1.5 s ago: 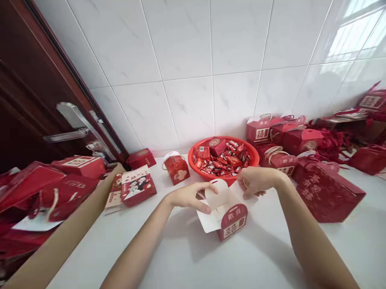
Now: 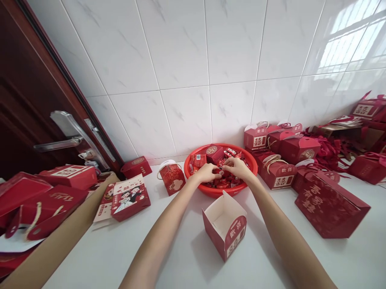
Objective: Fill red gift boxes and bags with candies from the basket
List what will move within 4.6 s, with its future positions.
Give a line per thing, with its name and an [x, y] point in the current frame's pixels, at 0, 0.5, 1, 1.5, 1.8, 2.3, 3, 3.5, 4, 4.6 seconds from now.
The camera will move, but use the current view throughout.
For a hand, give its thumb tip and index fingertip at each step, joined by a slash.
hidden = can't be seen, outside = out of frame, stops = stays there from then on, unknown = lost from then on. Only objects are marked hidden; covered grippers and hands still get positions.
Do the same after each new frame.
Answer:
handful of red wrapped candies: [226, 165] [228, 160] [232, 156] [232, 156] [233, 157] [240, 157] stops
left hand: [221, 176]/[219, 177] [222, 170]/[222, 173] [218, 187]/[222, 176] [216, 182]/[216, 183] [212, 171]/[215, 174] [221, 173]/[228, 167] [216, 174]/[222, 176] [219, 174]/[224, 177] [227, 188]/[232, 182] [226, 162]/[226, 163]
right hand: [222, 166]/[224, 167] [220, 161]/[226, 164] [227, 156]/[228, 155] [228, 153]/[232, 157] [231, 151]/[235, 156] [236, 148]/[240, 153] [238, 151]/[240, 153] stops

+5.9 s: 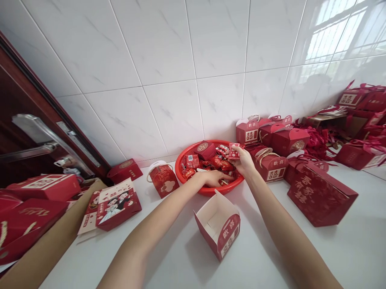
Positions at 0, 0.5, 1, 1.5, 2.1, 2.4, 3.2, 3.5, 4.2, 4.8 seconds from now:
handful of red wrapped candies: [233, 153] [234, 153] [232, 153] [231, 154] [231, 153] [232, 153] [246, 152] [247, 151] [240, 150] [236, 150]
left hand: [220, 188]/[234, 187] [220, 175]/[226, 173] [219, 164]/[224, 156] [222, 158]/[218, 149] [220, 165]/[222, 163] [221, 183]/[225, 182] [218, 168]/[223, 167] [235, 175]/[233, 174] [225, 156]/[225, 149] [225, 163]/[228, 166]
right hand: [230, 146]/[231, 148] [230, 146]/[231, 148] [229, 145]/[231, 149] [227, 146]/[229, 148] [225, 146]/[227, 150] [226, 146]/[228, 149] [249, 140]/[251, 146] [250, 142]/[251, 146] [238, 143]/[240, 143] [234, 141]/[236, 143]

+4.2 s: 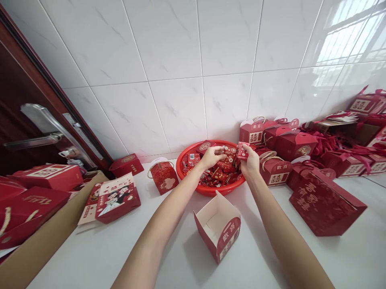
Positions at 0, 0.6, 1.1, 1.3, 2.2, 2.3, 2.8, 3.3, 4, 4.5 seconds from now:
red gift box with double-happiness label: [218, 228] [218, 228] [218, 228] [218, 228] [218, 228] [218, 228] [218, 228] [218, 231] [217, 237] [217, 235]
handful of red wrapped candies: [242, 152] [239, 151] [239, 151] [239, 151] [236, 151] [235, 151] [226, 162] [221, 185] [212, 219] [212, 230]
left hand: [228, 157]/[228, 149] [227, 163]/[229, 167] [215, 184]/[226, 185] [218, 177]/[226, 175] [219, 150]/[219, 148] [219, 149]/[218, 147] [205, 163]/[205, 163] [208, 219]/[209, 218] [198, 239]/[209, 215] [197, 240]/[211, 206]
right hand: [241, 144]/[243, 145] [238, 142]/[239, 144] [238, 142]/[239, 144] [237, 142]/[239, 144] [229, 144]/[231, 147] [228, 145]/[229, 148] [218, 171]/[214, 161] unknown

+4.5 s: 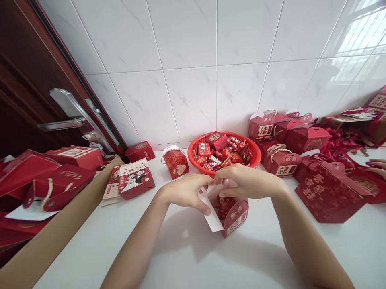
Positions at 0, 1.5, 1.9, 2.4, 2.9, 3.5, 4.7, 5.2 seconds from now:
red gift box with double-happiness label: [228, 212] [221, 209] [222, 210] [218, 212] [277, 151] [271, 132] [266, 132] [272, 132]
red gift box with round gold emblem: [140, 153] [140, 153] [140, 153] [140, 153] [140, 153] [140, 153] [140, 153] [136, 145]
left hand: [211, 214]/[222, 188] [214, 202]/[217, 184] [220, 197]/[209, 205] [211, 209]/[204, 207] [204, 197]/[203, 190] [202, 202]/[204, 190] [148, 145]/[147, 139] unknown
right hand: [221, 192]/[217, 191] [227, 222]/[230, 205] [225, 202]/[231, 195] [209, 220]/[213, 196] [273, 143]/[279, 131] [261, 129]/[272, 123] [251, 121]/[256, 114] [212, 206]/[207, 201]

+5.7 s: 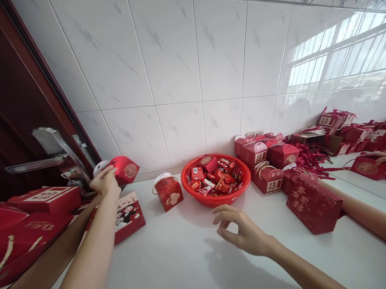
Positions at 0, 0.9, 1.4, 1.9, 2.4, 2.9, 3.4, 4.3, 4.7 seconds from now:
red gift box with round gold emblem: [121, 170] [226, 237] [232, 241] [225, 253] [216, 244] [220, 239] [222, 231] [217, 233] [217, 233]
left hand: [120, 159]/[115, 167] [223, 251]/[229, 254] [239, 260]/[236, 255] [233, 269]/[218, 230] [214, 225]/[209, 220] [230, 267]/[217, 210] [237, 249]/[222, 216] [215, 178]/[216, 178] [213, 172]/[216, 171]
right hand: [220, 231]/[215, 229] [230, 215]/[235, 226] [227, 227]/[229, 233] [249, 236]/[239, 228] [238, 232]/[238, 218] [237, 222]/[239, 214] [238, 168]/[236, 169] [223, 168]/[219, 165] [221, 173]/[216, 169]

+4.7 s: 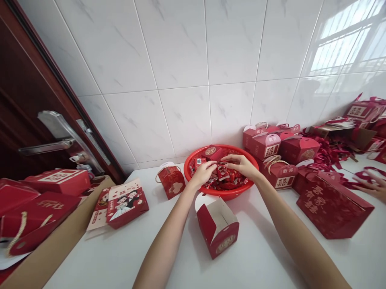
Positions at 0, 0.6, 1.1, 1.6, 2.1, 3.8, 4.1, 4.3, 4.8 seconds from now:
handful of red candy packets: [227, 163] [231, 161] [230, 160] [229, 162] [231, 164] [244, 154] [244, 156] [241, 157] [228, 162]
left hand: [217, 164]/[220, 164] [220, 171]/[221, 171] [225, 175]/[226, 170] [228, 175]/[228, 173] [228, 173]/[224, 178] [233, 180]/[233, 171] [230, 158]/[226, 161] [225, 161]/[228, 157] [217, 158]/[226, 152]
right hand: [225, 165]/[220, 161] [228, 161]/[226, 155] [230, 159]/[235, 159] [229, 161]/[234, 162] [227, 166]/[228, 163] [244, 148]/[244, 149] [243, 146]/[243, 148] [241, 147]/[239, 148] [233, 155]/[231, 155]

